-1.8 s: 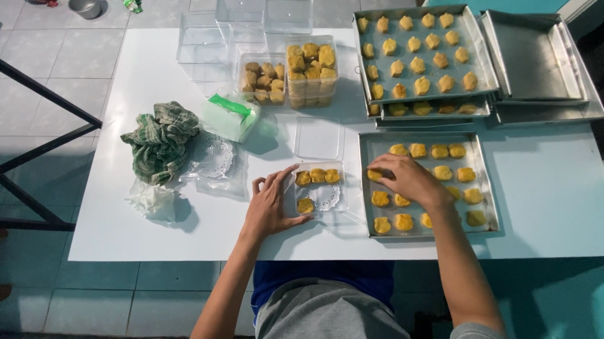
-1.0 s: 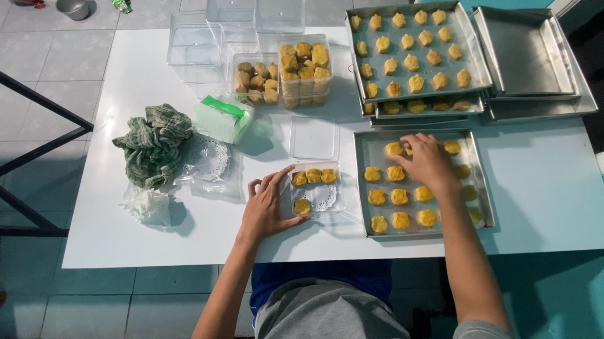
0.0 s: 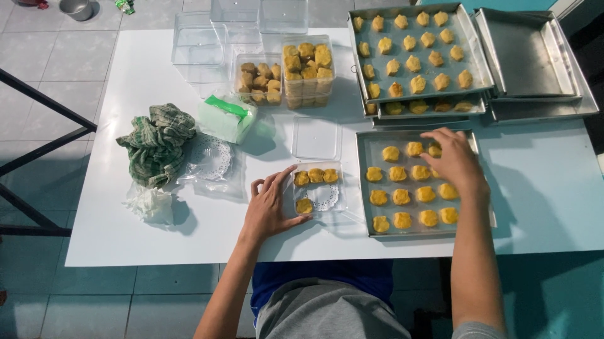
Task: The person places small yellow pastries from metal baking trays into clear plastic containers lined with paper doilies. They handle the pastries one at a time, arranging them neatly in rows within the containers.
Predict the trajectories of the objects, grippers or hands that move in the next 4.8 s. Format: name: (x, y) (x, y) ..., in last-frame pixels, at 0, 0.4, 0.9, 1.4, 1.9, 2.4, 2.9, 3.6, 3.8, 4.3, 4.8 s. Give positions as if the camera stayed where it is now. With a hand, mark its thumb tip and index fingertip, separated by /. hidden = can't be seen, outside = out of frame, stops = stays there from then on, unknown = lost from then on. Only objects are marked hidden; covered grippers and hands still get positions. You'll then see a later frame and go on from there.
small yellow pastry: (414, 149) (414, 149) (414, 148) (414, 148) (409, 149) (322, 187) (318, 200) (316, 202) stops
left hand: (310, 219)/(293, 167) (310, 218)/(292, 166) (310, 218)/(293, 167) (311, 218)/(294, 166) (310, 217)/(293, 167) (305, 217)/(303, 197) (306, 213)/(301, 199) (314, 215)/(300, 201) (310, 216)/(302, 200) (312, 214)/(302, 198) (320, 220)/(319, 195)
right hand: (424, 158)/(422, 138) (395, 164)/(390, 149) (393, 160)/(397, 144) (411, 158)/(418, 145) (407, 158)/(410, 145) (327, 195)/(318, 182) (323, 210)/(316, 195) (320, 209)/(319, 196) (323, 210)/(320, 197) (324, 206)/(320, 197) (405, 149)/(400, 139)

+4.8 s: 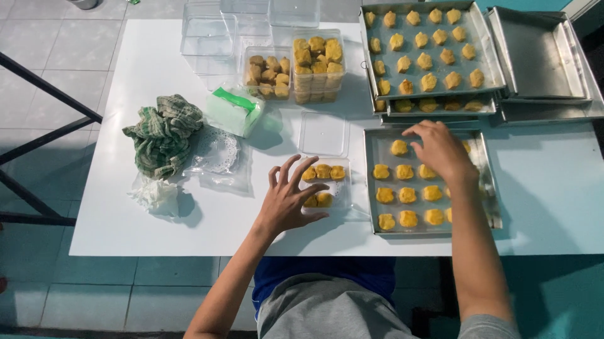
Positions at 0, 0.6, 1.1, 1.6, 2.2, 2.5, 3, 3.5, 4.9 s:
small yellow pastry: (404, 172) (404, 172) (404, 172) (404, 172) (332, 185) (334, 195) (332, 197) hidden (334, 196)
right hand: (412, 146)/(407, 136) (400, 157)/(400, 142) (382, 183)/(380, 164) (404, 183)/(404, 167) (336, 198)/(335, 179) (330, 201)/(334, 183) (334, 203)/(336, 193) (332, 188)/(335, 187) (331, 196)/(339, 192)

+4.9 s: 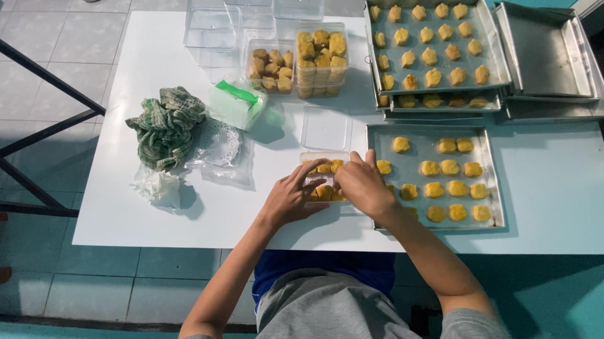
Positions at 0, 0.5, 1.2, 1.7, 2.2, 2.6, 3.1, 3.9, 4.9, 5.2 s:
small yellow pastry: (383, 167) (383, 167) (382, 167) (339, 164) (309, 169) (309, 166) (309, 167) (309, 167) hidden hidden
small yellow pastry: (401, 144) (401, 144) (401, 144) (401, 144) (401, 144) (401, 144) (401, 144) (346, 155) (310, 169) (310, 169)
left hand: (325, 206)/(323, 183) (322, 210)/(312, 163) (320, 210)/(299, 149) (319, 210)/(297, 149) (320, 210)/(298, 149) (320, 209)/(299, 149) (320, 210)/(299, 150) (321, 211)/(299, 150) (320, 213)/(298, 151) (319, 213)/(304, 157)
right hand: (335, 193)/(343, 189) (346, 172)/(347, 172) (382, 177)/(380, 161) (341, 175)/(340, 159) (314, 178)/(312, 163) (314, 173)/(317, 163) (323, 164)/(325, 155) (349, 171)/(349, 149) (360, 152)/(359, 137) (384, 196)/(386, 177)

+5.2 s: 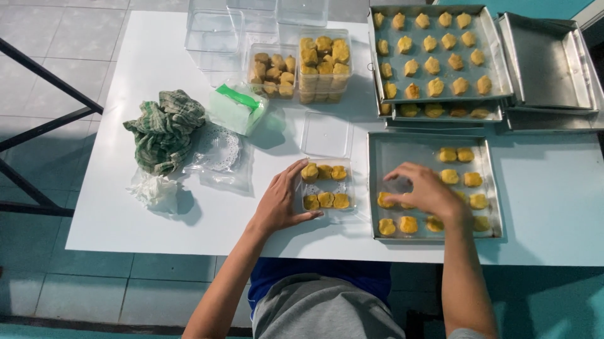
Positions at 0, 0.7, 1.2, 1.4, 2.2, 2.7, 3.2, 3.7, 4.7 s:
small yellow pastry: (386, 200) (389, 184) (371, 175) (336, 173) (328, 172) stops
small yellow pastry: (410, 200) (410, 200) (410, 200) (410, 200) (410, 200) (410, 200) (410, 201) (400, 189) (410, 195)
left hand: (318, 216)/(305, 159) (319, 223)/(309, 161) (315, 166)/(321, 149) (316, 166)/(323, 157) (312, 174)/(323, 161) (315, 171)/(322, 161) stops
right hand: (385, 201)/(387, 181) (394, 193)/(390, 178) (374, 185)/(380, 169) (341, 181)/(345, 167) (329, 182)/(334, 170) (386, 173)/(383, 162) (409, 213)/(412, 195) (411, 198)/(403, 178) (389, 226)/(383, 210)

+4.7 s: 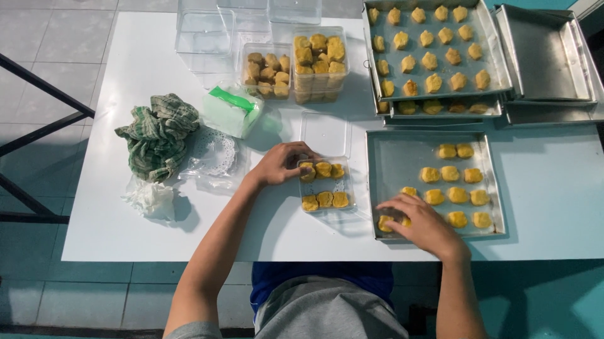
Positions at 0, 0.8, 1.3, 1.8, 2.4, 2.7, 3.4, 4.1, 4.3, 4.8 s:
small yellow pastry: (409, 192) (409, 192) (409, 192) (409, 192) (409, 192) (407, 193) (338, 168) stops
small yellow pastry: (386, 223) (383, 206) (324, 169) stops
left hand: (314, 170)/(316, 158) (312, 169)/(316, 157) (311, 169)/(314, 157) (311, 169)/(315, 158) (312, 170)/(315, 158) (313, 169)/(317, 157) (313, 186)/(321, 166) (310, 181)/(323, 167) (308, 179)/(323, 165) (313, 181)/(321, 164)
right hand: (388, 225)/(381, 209) (387, 217)/(384, 203) (325, 180)/(330, 165) (322, 175)/(324, 165) (410, 184)/(412, 178) (407, 207)/(406, 186) (340, 177)/(338, 160) (341, 171)/(336, 165) stops

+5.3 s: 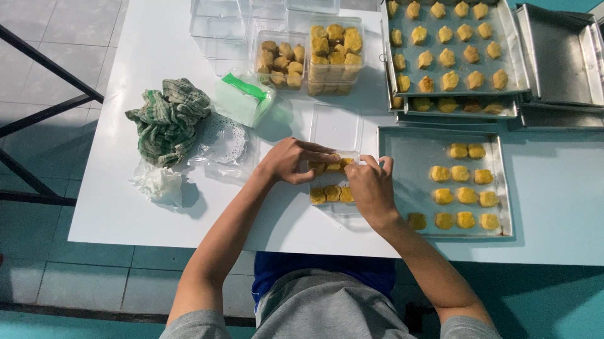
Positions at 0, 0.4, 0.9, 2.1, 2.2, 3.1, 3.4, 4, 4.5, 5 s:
small yellow pastry: (416, 220) (416, 220) (416, 220) (416, 220) (416, 219) (417, 205) (416, 206) (416, 206) hidden hidden
small yellow pastry: (440, 173) (440, 173) (440, 173) (440, 173) (440, 173) (440, 173) (440, 173) (437, 173) (356, 166) (352, 164)
left hand: (331, 175)/(322, 162) (330, 174)/(317, 167) (328, 176)/(328, 160) (321, 175)/(339, 139) (321, 173)/(338, 146) (327, 178)/(333, 164) stops
right hand: (349, 173)/(348, 174) (348, 175)/(347, 169) (348, 174)/(345, 171) (339, 175)/(338, 157) (345, 173)/(345, 158) (416, 219)/(418, 197) (451, 186)/(460, 174) (434, 182)/(444, 171) (356, 175)/(366, 162) (353, 174)/(359, 160)

